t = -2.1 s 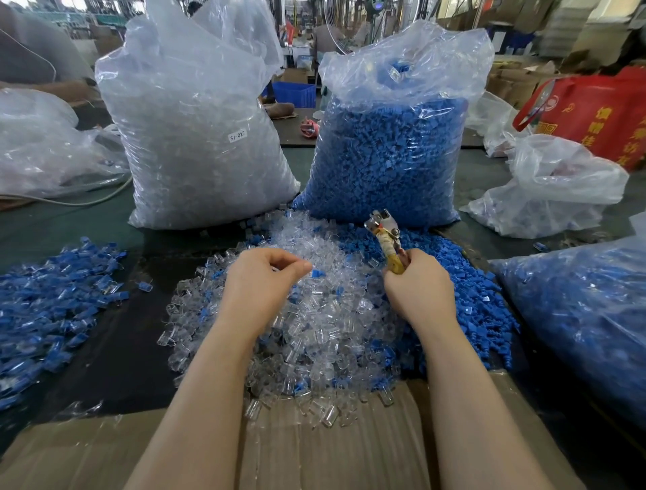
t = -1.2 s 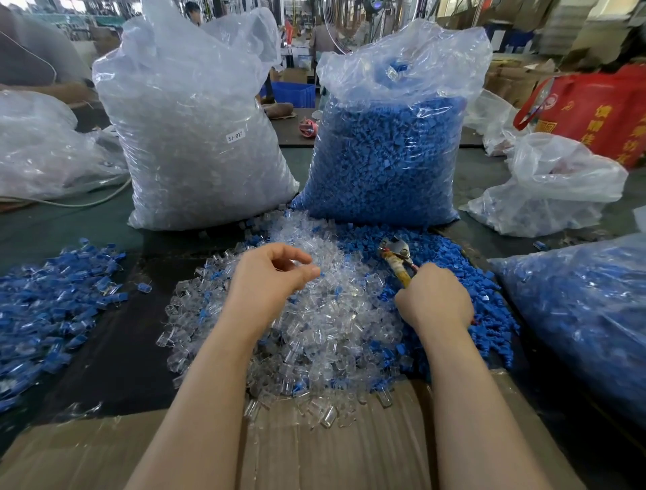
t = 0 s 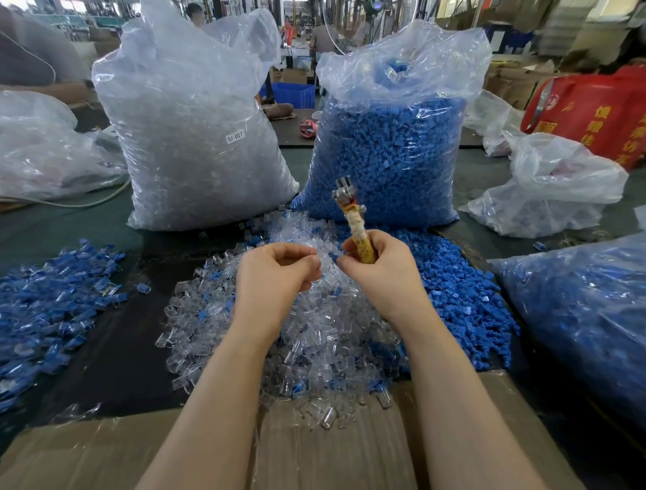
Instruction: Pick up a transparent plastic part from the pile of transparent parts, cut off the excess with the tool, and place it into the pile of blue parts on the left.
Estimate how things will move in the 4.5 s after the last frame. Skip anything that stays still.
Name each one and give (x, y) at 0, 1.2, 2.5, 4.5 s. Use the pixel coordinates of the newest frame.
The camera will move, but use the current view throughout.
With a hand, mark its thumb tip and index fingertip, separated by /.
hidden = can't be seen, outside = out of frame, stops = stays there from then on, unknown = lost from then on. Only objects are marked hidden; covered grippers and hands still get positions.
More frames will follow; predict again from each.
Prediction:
metal pliers with yellow taped handle: (355, 220) (346, 220) (334, 254) (402, 261)
small clear plastic part with blue insert: (318, 256) (331, 258) (300, 233) hidden
left hand: (317, 258)/(315, 253) (327, 261)/(332, 256) (295, 237)/(294, 234) (131, 249)/(137, 240)
right hand: (337, 256)/(344, 251) (336, 255)/(338, 245) (336, 290)/(333, 279) (402, 287)/(423, 282)

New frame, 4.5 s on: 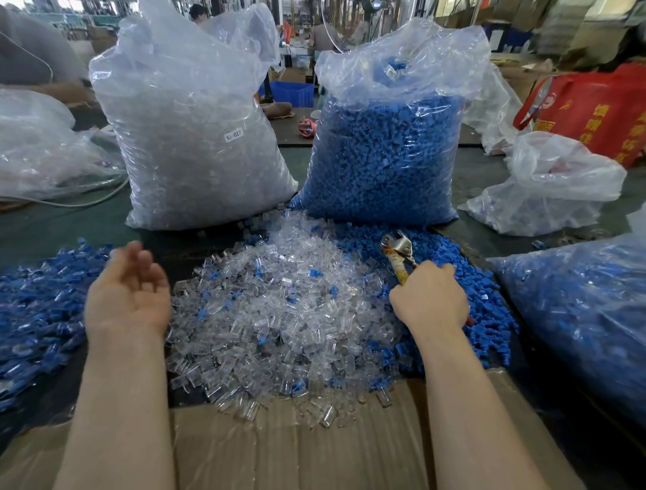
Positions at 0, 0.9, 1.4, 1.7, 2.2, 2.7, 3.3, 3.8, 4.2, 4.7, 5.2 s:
metal pliers with yellow taped handle: (401, 260) (397, 264) (396, 235) (379, 224) (369, 223) (360, 217) (354, 214) (350, 215) (350, 231) (340, 251) (338, 253)
small clear plastic part with blue insert: hidden hidden (310, 270) (333, 260) (339, 254) (327, 243) (331, 238) (332, 239) (316, 233) (306, 230) (307, 231)
left hand: (129, 248)/(135, 239) (315, 281)/(307, 271) (324, 273)/(309, 267) (341, 265)/(337, 246) (345, 256)/(344, 246) (327, 251)/(321, 236) (337, 247)/(328, 237) (335, 246)/(329, 235) (314, 237)/(311, 232) (304, 233)/(304, 226) (304, 236)/(304, 230)
right hand: (400, 286)/(422, 280) (400, 295)/(416, 292) (388, 260)/(396, 261) (348, 244)/(353, 240) (341, 244)/(345, 251) (343, 243)/(343, 247) (340, 236)/(346, 241) (340, 243)/(337, 244) (340, 264)/(336, 257) (337, 287)/(338, 276) (351, 288)/(338, 284)

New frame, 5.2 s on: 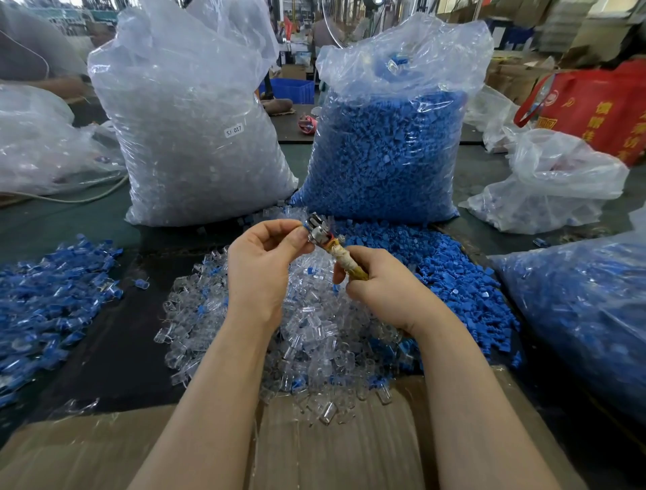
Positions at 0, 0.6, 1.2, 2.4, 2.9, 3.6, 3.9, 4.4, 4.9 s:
metal pliers with yellow taped handle: (337, 251) (386, 242) (399, 249) (400, 254) (396, 251) (396, 260) (390, 238) (358, 217) (348, 218)
small clear plastic part with blue insert: (307, 228) (142, 251) hidden hidden hidden hidden hidden hidden hidden
small clear plastic part with blue insert: hidden hidden hidden hidden (300, 250) (311, 251) (314, 251) (324, 243) (329, 241)
left hand: (303, 233)/(303, 227) (149, 251)/(148, 249) (180, 233)/(181, 228) (299, 279)/(295, 285) (300, 251)/(298, 248) (311, 261)/(306, 249) (315, 261)/(310, 250) (327, 251)/(320, 243) (333, 247)/(327, 239)
right hand: (350, 285)/(337, 282) (389, 269)/(401, 265) (397, 278)/(422, 268) (407, 284)/(418, 282) (405, 279)/(414, 278) (404, 289)/(415, 287) (392, 263)/(400, 263) (337, 240)/(340, 244) (335, 242)/(339, 245)

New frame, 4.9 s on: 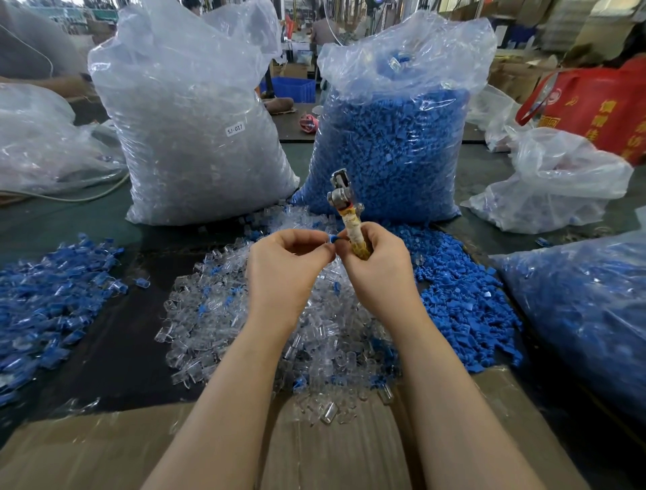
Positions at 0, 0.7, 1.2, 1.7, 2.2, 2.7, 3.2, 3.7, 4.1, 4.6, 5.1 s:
metal pliers with yellow taped handle: (350, 216) (344, 238) (340, 250) (338, 252) (372, 238) (413, 254) (401, 260) (394, 243) (397, 225) (355, 214) (351, 214)
small clear plastic part with blue insert: (331, 239) (313, 230) (307, 229) (308, 234) (155, 239) hidden hidden hidden hidden hidden hidden
small clear plastic part with blue insert: hidden hidden hidden hidden hidden hidden hidden (301, 266) (308, 253) (317, 240) (322, 241)
left hand: (335, 245)/(328, 238) (309, 235)/(309, 233) (304, 235)/(306, 231) (305, 239)/(307, 235) (157, 240)/(158, 240) (119, 243)/(122, 238) (315, 280)/(310, 265) (306, 268)/(299, 268) (313, 257)/(304, 255) (320, 252)/(312, 238) (324, 247)/(319, 237)
right hand: (337, 240)/(340, 244) (337, 269)/(342, 264) (340, 281)/(338, 272) (353, 283)/(341, 281) (374, 260)/(382, 261) (409, 283)/(440, 274) (408, 287)/(417, 285) (397, 267)/(408, 267) (383, 242)/(395, 243) (332, 243)/(342, 238) (332, 241)/(343, 235)

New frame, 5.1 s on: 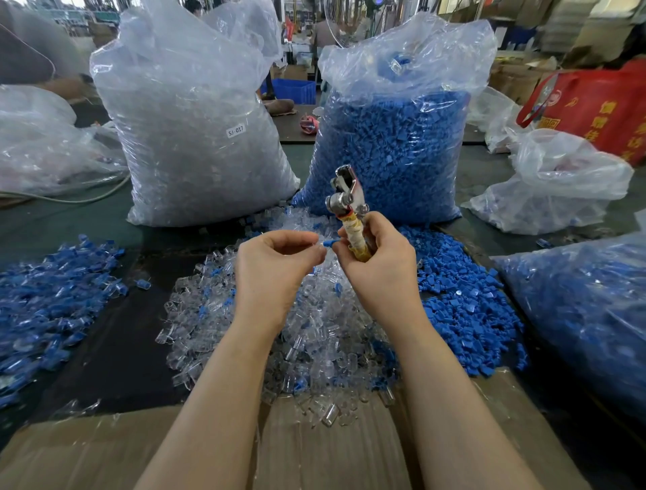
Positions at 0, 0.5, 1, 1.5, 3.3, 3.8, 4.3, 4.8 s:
metal pliers with yellow taped handle: (351, 215) (341, 221) (348, 235) (341, 251) (409, 254) (404, 256) (402, 261) (401, 244)
small clear plastic part with blue insert: (322, 242) (327, 243) (315, 235) (309, 232) hidden hidden hidden hidden
left hand: (324, 249)/(319, 238) (329, 251)/(324, 238) (314, 241)/(311, 233) (308, 237)/(306, 228) (144, 236)/(157, 232) (302, 280)/(298, 265) (301, 278)/(296, 272) (310, 270)/(308, 256)
right hand: (333, 243)/(344, 237) (333, 249)/(336, 236) (341, 263)/(343, 258) (339, 284)/(333, 275) (405, 285)/(439, 273) (406, 287)/(421, 284) (404, 286)/(415, 285) (399, 264)/(420, 267)

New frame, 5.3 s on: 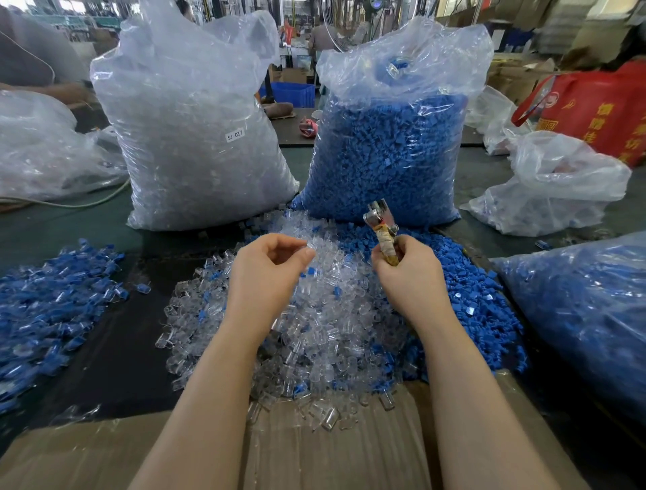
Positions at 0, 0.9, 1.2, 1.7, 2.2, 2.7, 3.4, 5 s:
metal pliers with yellow taped handle: (385, 233) (362, 233) (352, 235) (349, 230) (344, 229) (345, 229) (342, 255) (404, 264)
small clear plastic part with blue insert: (311, 245) (317, 250) (319, 250) (323, 244) (329, 246) (331, 244) (312, 234) hidden
left hand: (310, 248)/(307, 245) (313, 255)/(309, 249) (315, 254)/(317, 246) (322, 248)/(319, 241) (330, 247)/(331, 238) (331, 247)/(328, 240) (307, 238)/(307, 233) (142, 239)/(145, 234)
right hand: (373, 248)/(380, 258) (347, 254)/(353, 256) (347, 260)/(342, 253) (335, 248)/(346, 253) (334, 248)/(343, 248) (335, 252)/(336, 252) (335, 285)/(331, 277) (404, 288)/(427, 280)

